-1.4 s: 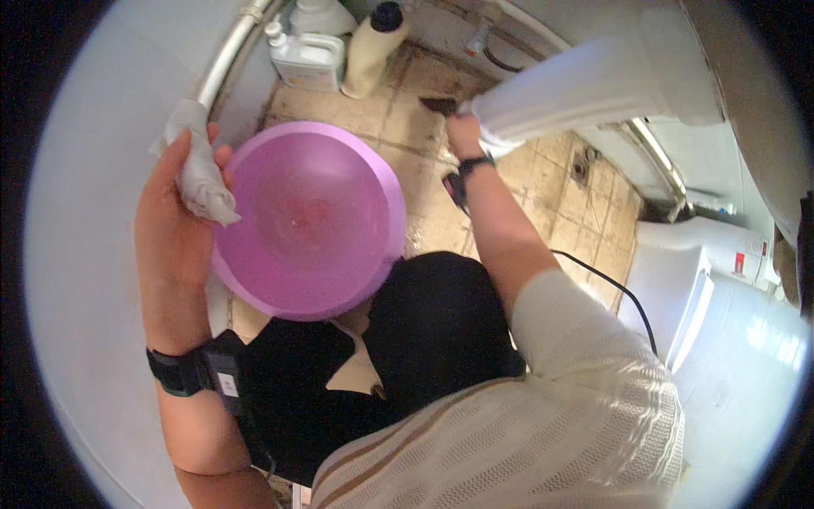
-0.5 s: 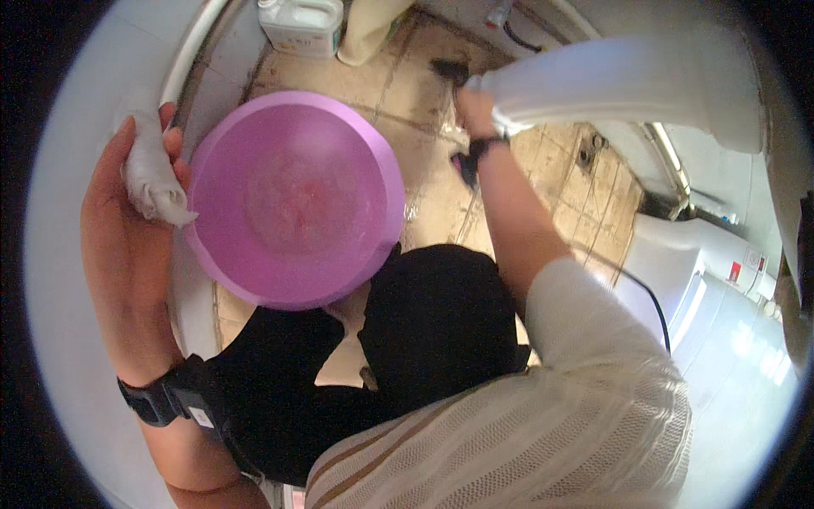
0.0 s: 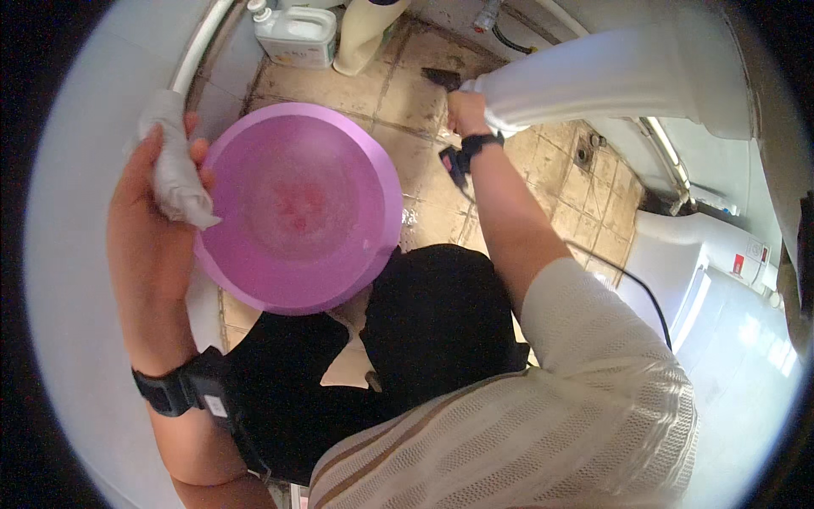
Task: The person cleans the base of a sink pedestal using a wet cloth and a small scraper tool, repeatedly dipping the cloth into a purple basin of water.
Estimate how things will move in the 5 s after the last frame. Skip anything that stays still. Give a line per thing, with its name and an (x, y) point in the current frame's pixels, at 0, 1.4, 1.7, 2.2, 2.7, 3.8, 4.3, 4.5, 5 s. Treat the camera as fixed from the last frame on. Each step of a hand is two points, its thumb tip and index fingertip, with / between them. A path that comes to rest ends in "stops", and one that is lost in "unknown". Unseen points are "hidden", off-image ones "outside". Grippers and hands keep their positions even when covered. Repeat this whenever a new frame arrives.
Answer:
white cloth: (177, 163) (155, 168) (153, 174) (174, 160) (159, 181) (160, 173) (144, 182) (142, 179) (157, 162)
small dark scraper: (445, 79) (445, 70) (432, 82) (437, 80) (434, 71) (446, 82) (424, 102) (423, 116) (437, 158)
left hand: (158, 135)/(181, 119) (140, 136)/(162, 124) (140, 142)/(160, 132) (153, 126)/(174, 115) (140, 151)/(158, 141) (142, 146)/(166, 132) (122, 150)/(143, 131) (117, 147)/(137, 128) (131, 121)/(156, 110)
right hand: (453, 91)/(451, 94) (446, 84)/(445, 94) (441, 102)/(440, 107) (442, 98)/(441, 104) (441, 95)/(440, 102) (451, 99)/(452, 96) (448, 115)/(443, 110) (446, 133)/(443, 125) (467, 171)/(461, 164)

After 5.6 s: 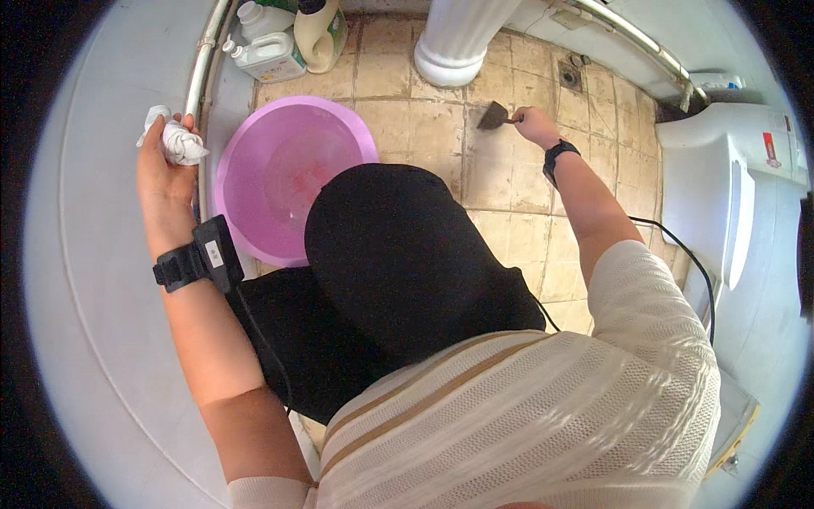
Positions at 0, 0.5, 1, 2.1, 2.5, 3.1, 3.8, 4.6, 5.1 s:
white cloth: (178, 139) (179, 136) (175, 137) (208, 89) (381, 50) (395, 56) (419, 43) (410, 39) (418, 38)
small dark scraper: (496, 117) (478, 124) (471, 166) (462, 140) (456, 147) (468, 109) (486, 112) (478, 99) (488, 100)
left hand: (161, 116)/(173, 115) (164, 112)/(176, 111) (161, 113)/(174, 110) (192, 62)/(216, 54) (371, 13)/(373, 18) (392, 28)/(389, 30) (414, 8)/(413, 15) outside/(406, 10) (409, 1)/(405, 5)
right hand: (518, 122)/(513, 120) (495, 138)/(495, 131) (488, 185)/(487, 180) (469, 153)/(474, 151) (466, 164)/(467, 158) (471, 127)/(478, 135) (484, 126)/(484, 139) (486, 119)/(479, 125) (490, 120)/(486, 128)

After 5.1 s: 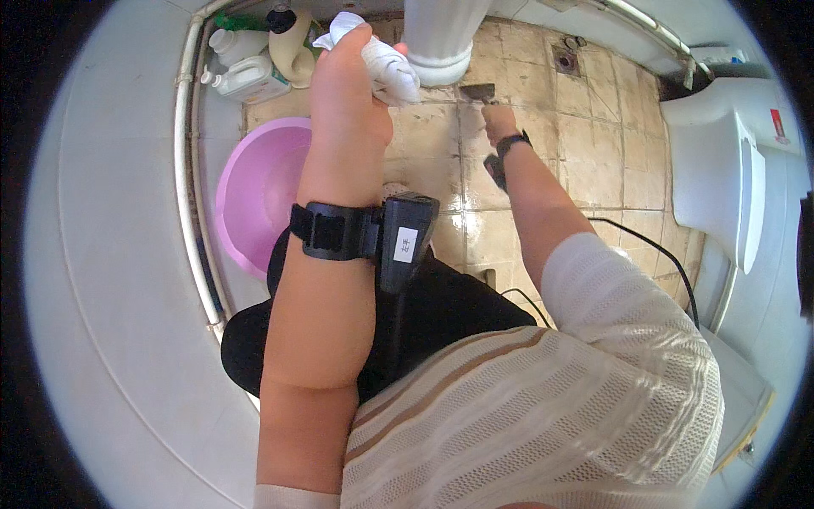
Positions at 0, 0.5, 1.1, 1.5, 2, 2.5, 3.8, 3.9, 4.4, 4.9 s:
white cloth: (383, 64) (371, 61) (370, 63) (371, 62) (364, 63) (343, 72) (349, 67) (339, 76) (331, 74) (312, 78)
small dark scraper: (481, 93) (441, 117) (443, 107) (443, 112) (433, 104) (436, 107) (390, 108) (389, 120) (391, 117) (379, 111)
left hand: (364, 27)/(364, 28) (351, 27)/(360, 32) (347, 29)/(351, 33) (353, 26)/(354, 29) (336, 29)/(345, 29) (319, 43)/(323, 47) (320, 36)/(331, 36) (313, 39)/(324, 40) (300, 38)/(308, 37) (280, 46)/(289, 45)
right hand: (485, 113)/(482, 122) (450, 140)/(458, 151) (447, 129)/(457, 137) (454, 133)/(464, 143) (440, 130)/(447, 137) (438, 128)/(442, 139) (405, 126)/(404, 117) (406, 133)/(405, 123) (413, 125)/(413, 122) (409, 118)/(401, 111)

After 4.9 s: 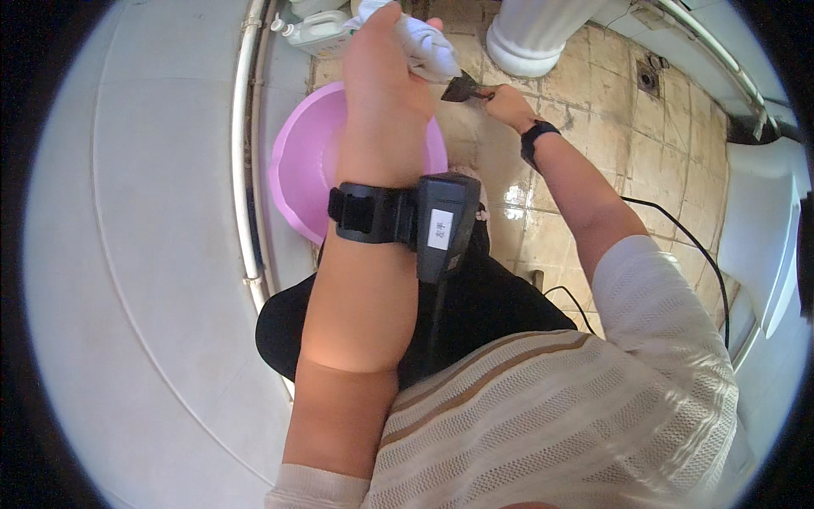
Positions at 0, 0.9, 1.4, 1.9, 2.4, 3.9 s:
white cloth: (421, 45) (414, 48) (415, 52) (405, 61) (409, 52) (403, 56)
small dark scraper: (464, 89) (489, 70) (468, 70) stops
left hand: (391, 3)/(400, 4) (385, 12)/(389, 10) (381, 14)/(389, 13) (376, 19)/(386, 17) (378, 16)/(389, 16) (368, 19)/(379, 18)
right hand: (494, 102)/(486, 94) (523, 91)/(509, 76) (504, 94)/(492, 80) (499, 95)/(487, 78) (494, 94)/(484, 79) (495, 85)/(487, 76)

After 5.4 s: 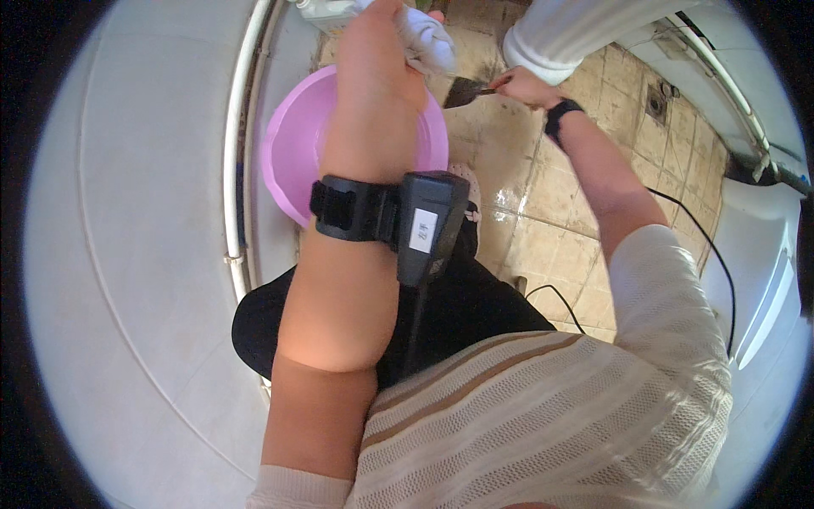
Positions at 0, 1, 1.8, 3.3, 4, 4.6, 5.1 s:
white cloth: (422, 38) (432, 35) (412, 34) (422, 35) (456, 31) (452, 52) (460, 51)
small dark scraper: (467, 92) (469, 92) (447, 83) (432, 82) (504, 108) (486, 98) (503, 75)
left hand: outside outside outside outside outside (433, 13)/(424, 14) (446, 14)/(422, 13)
right hand: (504, 90)/(495, 90) (508, 88)/(501, 87) (477, 78)/(467, 76) (441, 87)/(441, 79) (521, 123)/(519, 113) (504, 111)/(499, 101) (527, 96)/(520, 84)

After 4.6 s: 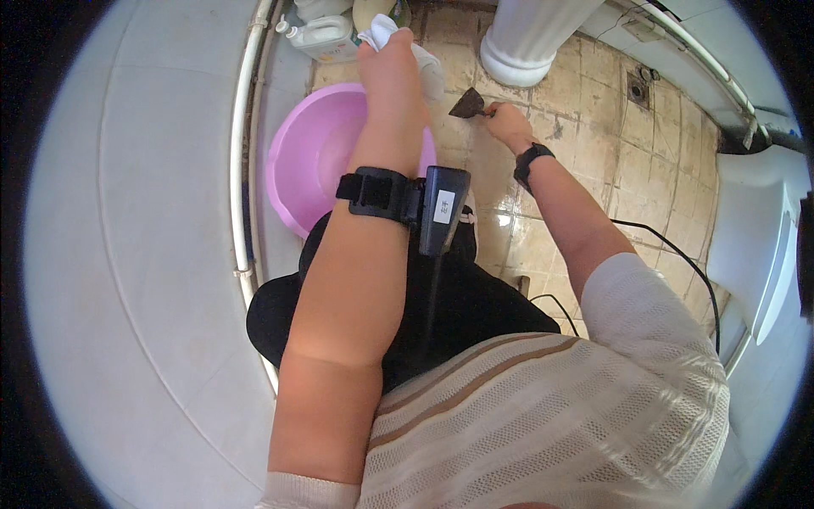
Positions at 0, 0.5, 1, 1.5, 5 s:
white cloth: (424, 64) (429, 62) (439, 57) (426, 58) (514, 111)
small dark scraper: (472, 106) (485, 82) (485, 82) (479, 79) (515, 162)
left hand: (401, 32)/(396, 33) (411, 31)/(394, 33) (420, 16)/(416, 14) (404, 22)/(402, 17) (519, 86)/(530, 87)
right hand: (490, 116)/(485, 107) (509, 99)/(502, 89) (509, 102)/(503, 92) (502, 94)/(497, 88) unknown

